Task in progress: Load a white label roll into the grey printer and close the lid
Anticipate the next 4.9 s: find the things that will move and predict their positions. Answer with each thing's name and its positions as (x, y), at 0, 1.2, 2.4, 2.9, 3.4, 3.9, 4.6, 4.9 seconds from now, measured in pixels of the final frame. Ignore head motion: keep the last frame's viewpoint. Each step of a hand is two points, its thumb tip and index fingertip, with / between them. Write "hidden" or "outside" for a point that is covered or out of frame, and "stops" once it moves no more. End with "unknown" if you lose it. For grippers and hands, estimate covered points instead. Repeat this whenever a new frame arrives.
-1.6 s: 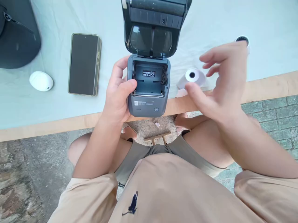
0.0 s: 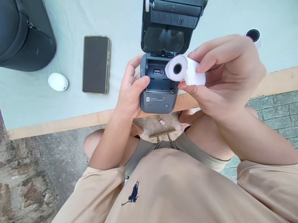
grey label printer: (159, 76) (161, 77) (162, 77) (163, 77) (165, 79) (164, 84) stops
white label roll with narrow core: (185, 70) (159, 76) (162, 86) (163, 87) (165, 90) (164, 106) stops
left hand: (148, 71)/(147, 60) (151, 75)/(150, 61) (162, 96)/(152, 58) (163, 95)/(152, 56) (163, 103)/(156, 59) (155, 105)/(154, 62) (147, 99)/(153, 60) (154, 87)/(153, 60)
right hand: (175, 93)/(192, 75) (165, 71)/(171, 74) (170, 97)/(176, 79) (171, 100)/(176, 77) unknown

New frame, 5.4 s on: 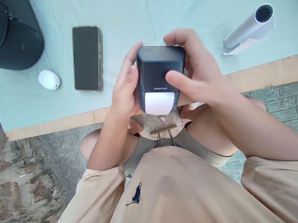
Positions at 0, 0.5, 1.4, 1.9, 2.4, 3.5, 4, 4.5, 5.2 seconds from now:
grey label printer: (160, 77) (153, 70) (157, 63) (157, 67) (155, 66) (156, 64) (157, 64) (155, 68) (154, 67)
white label roll with narrow core: (159, 103) (153, 98) (157, 72) (157, 75) (235, 25) (197, 56) stops
white label roll with wide black core: (249, 29) (249, 29) (249, 29) (249, 29) hidden (249, 30) (253, 16) (207, 36) (153, 61)
left hand: (128, 62)/(144, 47) (119, 52)/(150, 46) (133, 58)/(150, 57) (137, 61)/(152, 58) (135, 57)/(149, 55) (137, 55)/(151, 54) (138, 55)/(151, 55) (138, 53)/(151, 57) (137, 56)/(150, 60)
right hand: (166, 77)/(162, 43) (164, 84)/(163, 35) unknown

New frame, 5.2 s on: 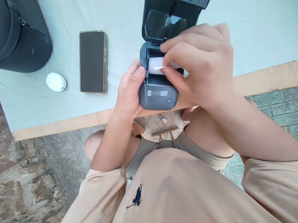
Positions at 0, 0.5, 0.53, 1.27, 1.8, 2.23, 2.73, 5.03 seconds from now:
white label roll with wide black core: (158, 65) (158, 74) (158, 74) (164, 80) (165, 94) (163, 101) (162, 101) hidden
left hand: (143, 61)/(156, 64) (156, 76)/(156, 65) (156, 77)/(156, 65) (162, 95)/(154, 58) (161, 93)/(154, 57) (154, 72)/(158, 58) (134, 64)/(156, 57) (144, 63)/(155, 59)
right hand: (164, 63)/(170, 65) (158, 86)/(164, 86) (161, 85)/(166, 83) unknown

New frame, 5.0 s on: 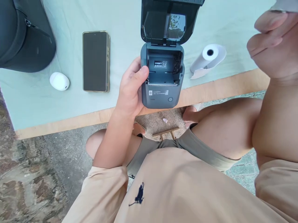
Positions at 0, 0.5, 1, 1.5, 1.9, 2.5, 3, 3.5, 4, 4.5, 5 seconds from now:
grey label printer: (162, 68) (165, 67) (166, 69) (164, 69) (165, 68) (164, 70) (163, 68) (167, 68) (170, 68) (172, 71) (170, 70)
white label roll with narrow core: (206, 60) (206, 60) (206, 60) (204, 58) (225, 36) (174, 63) (161, 75) (168, 79) (170, 82) (169, 89) (168, 88)
left hand: (146, 60)/(157, 56) (151, 61)/(161, 57) (152, 60)/(161, 57) (150, 60)/(161, 57) (153, 58)/(162, 57) (151, 58)/(160, 60) (151, 66)/(161, 59) (166, 91)/(160, 51) (161, 104)/(157, 47) (162, 102)/(159, 53) (163, 96)/(153, 47)

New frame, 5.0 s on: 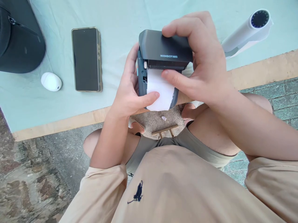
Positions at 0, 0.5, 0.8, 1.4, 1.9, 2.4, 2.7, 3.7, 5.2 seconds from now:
grey label printer: (161, 68) (160, 72) (158, 74) (157, 73) (152, 71) (156, 62) (156, 64) (157, 64) (156, 70)
white label roll with narrow core: (160, 87) (160, 97) (157, 100) (156, 100) (154, 99) (157, 74) (157, 75) (211, 52) hidden
white label roll with wide black core: (247, 33) (247, 33) (247, 33) (247, 33) (247, 33) (247, 33) (247, 33) (247, 33) (183, 55)
left hand: (155, 95)/(143, 44) (153, 100)/(144, 44) (142, 80)/(138, 44) (122, 56)/(137, 40) (118, 54)/(123, 38) (135, 62)/(139, 42) (136, 67)/(141, 41) (143, 60)/(147, 44) (141, 61)/(146, 46)
right hand: (165, 74)/(160, 38) (164, 78)/(156, 46) (159, 87)/(157, 42) (166, 69)/(160, 42) (159, 86)/(154, 32) (197, 14)/(196, 15) (167, 69)/(159, 56) (184, 74)/(195, 53) (212, 30)/(208, 17)

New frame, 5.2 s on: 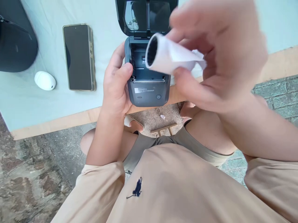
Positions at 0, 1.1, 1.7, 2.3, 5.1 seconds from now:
grey label printer: (148, 69) (149, 67) (152, 67) (149, 74) (141, 64)
white label roll with wide black core: (173, 55) (148, 78) (152, 82) (148, 101) (145, 71)
left hand: (130, 61)/(137, 45) (145, 89)/(136, 45) (149, 100)/(135, 44) (132, 72)/(142, 52) (102, 59)/(136, 59)

